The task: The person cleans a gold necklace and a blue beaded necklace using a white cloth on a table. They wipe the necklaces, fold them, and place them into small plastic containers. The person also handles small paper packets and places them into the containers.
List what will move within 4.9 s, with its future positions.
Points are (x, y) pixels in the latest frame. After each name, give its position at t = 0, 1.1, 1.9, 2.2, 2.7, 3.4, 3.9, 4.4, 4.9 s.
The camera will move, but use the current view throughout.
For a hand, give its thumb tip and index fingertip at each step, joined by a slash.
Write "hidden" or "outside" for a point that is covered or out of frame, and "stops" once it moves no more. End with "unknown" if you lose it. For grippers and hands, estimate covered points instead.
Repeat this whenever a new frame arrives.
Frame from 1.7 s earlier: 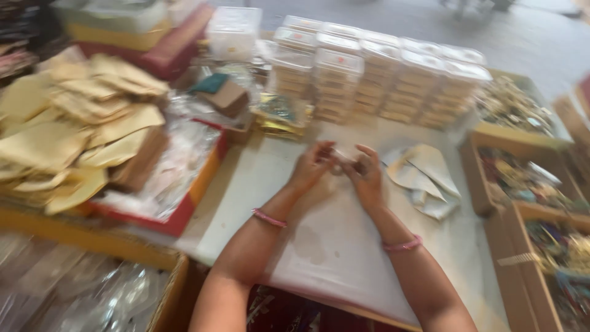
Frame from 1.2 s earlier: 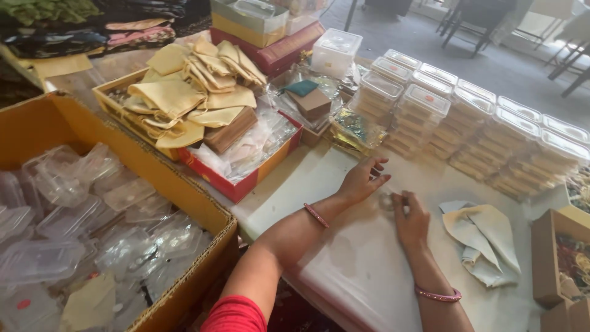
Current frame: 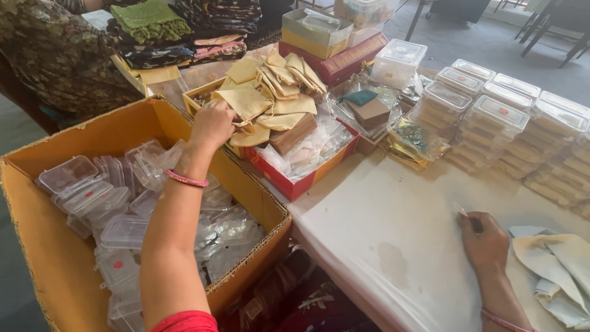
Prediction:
small clear plastic packet with necklace: (464, 215) (469, 219) (440, 207) (444, 205) (436, 212) hidden hidden hidden hidden
beige cloth drawstring pouch: hidden (428, 207) (423, 194) (427, 183) (427, 207) (429, 208) (426, 202) (415, 206) (421, 205)
left hand: (236, 131)/(231, 122) (428, 191)/(431, 176) (424, 213)/(425, 206) (423, 187)/(429, 184) (421, 209)/(429, 199) (419, 211)/(430, 204) (415, 205)/(420, 197) (410, 224)/(417, 199) (397, 214)/(404, 208)
right hand: (464, 217)/(469, 218) (479, 215)/(484, 207) (457, 213)/(454, 204) (438, 213)/(446, 199) (430, 215)/(436, 211) (425, 221)/(430, 211) (403, 223)/(419, 206) (412, 223)/(419, 210) (445, 218)/(449, 212)

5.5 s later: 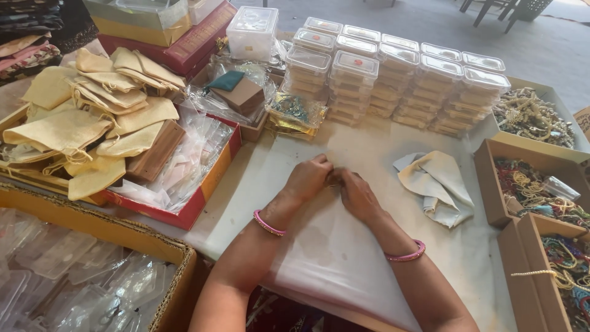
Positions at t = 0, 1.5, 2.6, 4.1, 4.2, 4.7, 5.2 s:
beige cloth drawstring pouch: (332, 175) (338, 178) (338, 174) (347, 171) (347, 172) (349, 180) (370, 158)
clear plastic container with red sticker: hidden hidden hidden (156, 281) (156, 281) (139, 198) (318, 170)
left hand: (329, 175)/(327, 173) (325, 171)/(335, 161) (334, 166)/(335, 155) (165, 298)/(141, 272) (153, 309)/(136, 280) (118, 212)/(116, 168) (309, 151)/(310, 140)
right hand: (342, 184)/(334, 174) (342, 180)/(348, 167) (340, 175)/(340, 168) (354, 168)/(359, 166) (354, 168)/(359, 165) (357, 176)/(360, 171) (376, 166)/(376, 165)

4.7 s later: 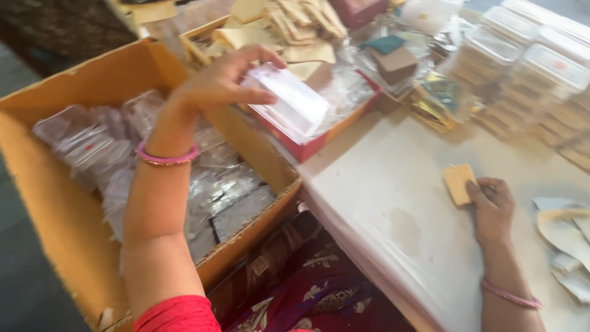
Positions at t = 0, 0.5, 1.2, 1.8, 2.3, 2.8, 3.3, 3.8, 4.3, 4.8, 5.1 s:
beige cloth drawstring pouch: (460, 184) (499, 173) (540, 174) (457, 178) (462, 181) (462, 181) (468, 176) (465, 175) hidden hidden hidden
clear plastic container with red sticker: (287, 100) (428, 161) (454, 182) (452, 179) (458, 180) (463, 178) (463, 178) (467, 177) (535, 163) (539, 150) (542, 149)
left hand: (271, 102)/(281, 68) (430, 137)/(437, 126) (451, 160)/(441, 168) (449, 162)/(446, 154) (449, 201)/(473, 166) (438, 185)/(460, 177) (447, 187)/(466, 157) (450, 192)/(468, 159) (447, 199)/(460, 177) (445, 197)/(457, 176) (438, 199)/(452, 179)
right hand: (471, 185)/(478, 182) (500, 186)/(501, 185) (517, 180)/(516, 178) (465, 193)/(462, 183) (499, 193)/(507, 179) (478, 191)/(481, 181) (454, 197)/(483, 174) (463, 193)/(474, 173) (538, 173)/(545, 164) (538, 161)/(545, 145) (581, 198)/outside

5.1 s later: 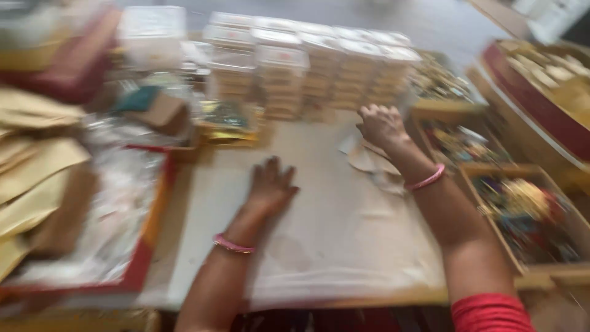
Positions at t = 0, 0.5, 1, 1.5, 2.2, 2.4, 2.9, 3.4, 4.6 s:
blue beaded necklace with pendant: hidden hidden hidden (513, 209) outside (589, 157) (308, 185) (307, 181) (287, 177)
white wiping cloth: (371, 160) (371, 160) (371, 160) (371, 160) (371, 160) (371, 160) (373, 158) (381, 155) (332, 166)
left hand: (296, 191)/(291, 168) (290, 188)/(287, 166) (286, 188)/(284, 167) (287, 189)/(284, 167) (290, 189)/(286, 167) (292, 190)/(289, 169) (286, 161)/(284, 158) (299, 216)/(298, 200) (284, 183)/(277, 172)
right hand: (360, 127)/(363, 114) (521, 204)/(534, 186) (507, 226)/(526, 221) (519, 198)/(519, 195) outside outside (367, 142)/(376, 126) (371, 151)/(363, 141) (318, 180)/(312, 169)

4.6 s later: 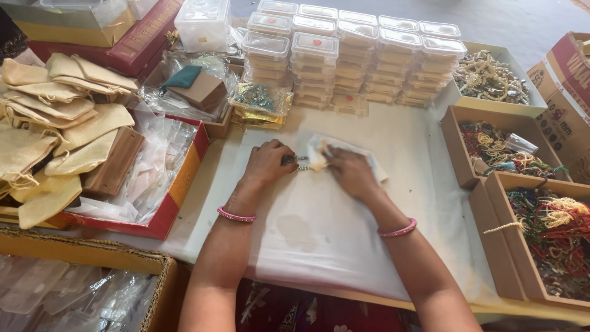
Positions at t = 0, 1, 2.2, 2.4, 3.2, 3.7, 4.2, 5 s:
blue beaded necklace with pendant: (301, 163) (323, 161) (323, 160) (324, 156) (321, 156) (320, 155) (322, 151) (357, 155)
white wiping cloth: (343, 156) (422, 159) (422, 159) (422, 159) (422, 159) (422, 159) (422, 159) (325, 157)
left hand: (296, 168)/(291, 157) (292, 164)/(290, 157) (293, 162)/(284, 155) (294, 161)/(289, 153) (292, 166)/(297, 142) (297, 153)/(314, 139) (289, 151)/(296, 139) (297, 172)/(295, 157)
right hand: (331, 169)/(326, 158) (378, 155)/(375, 153) (373, 159)/(371, 154) (371, 151)/(372, 144) (361, 155)/(357, 151) (342, 160)/(339, 160) (367, 145)/(365, 140) (301, 185)/(303, 165)

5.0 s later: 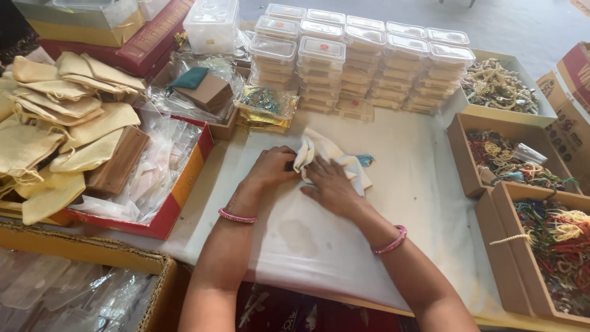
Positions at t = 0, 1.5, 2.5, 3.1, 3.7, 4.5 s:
blue beaded necklace with pendant: (361, 160) (330, 161) (319, 165) (335, 160) (334, 159) (341, 155)
white wiping cloth: (330, 161) (385, 136) (355, 128) (426, 174) (469, 129) (482, 219)
left hand: (301, 176)/(299, 160) (304, 176)/(298, 158) (307, 178)/(300, 161) (311, 174)/(301, 160) (310, 176)/(300, 159) (315, 170)/(308, 156)
right hand: (304, 189)/(307, 169) (379, 152)/(382, 137) (337, 161)/(345, 140) (407, 189)/(423, 182) (477, 134)/(479, 123) (467, 261)/(466, 262)

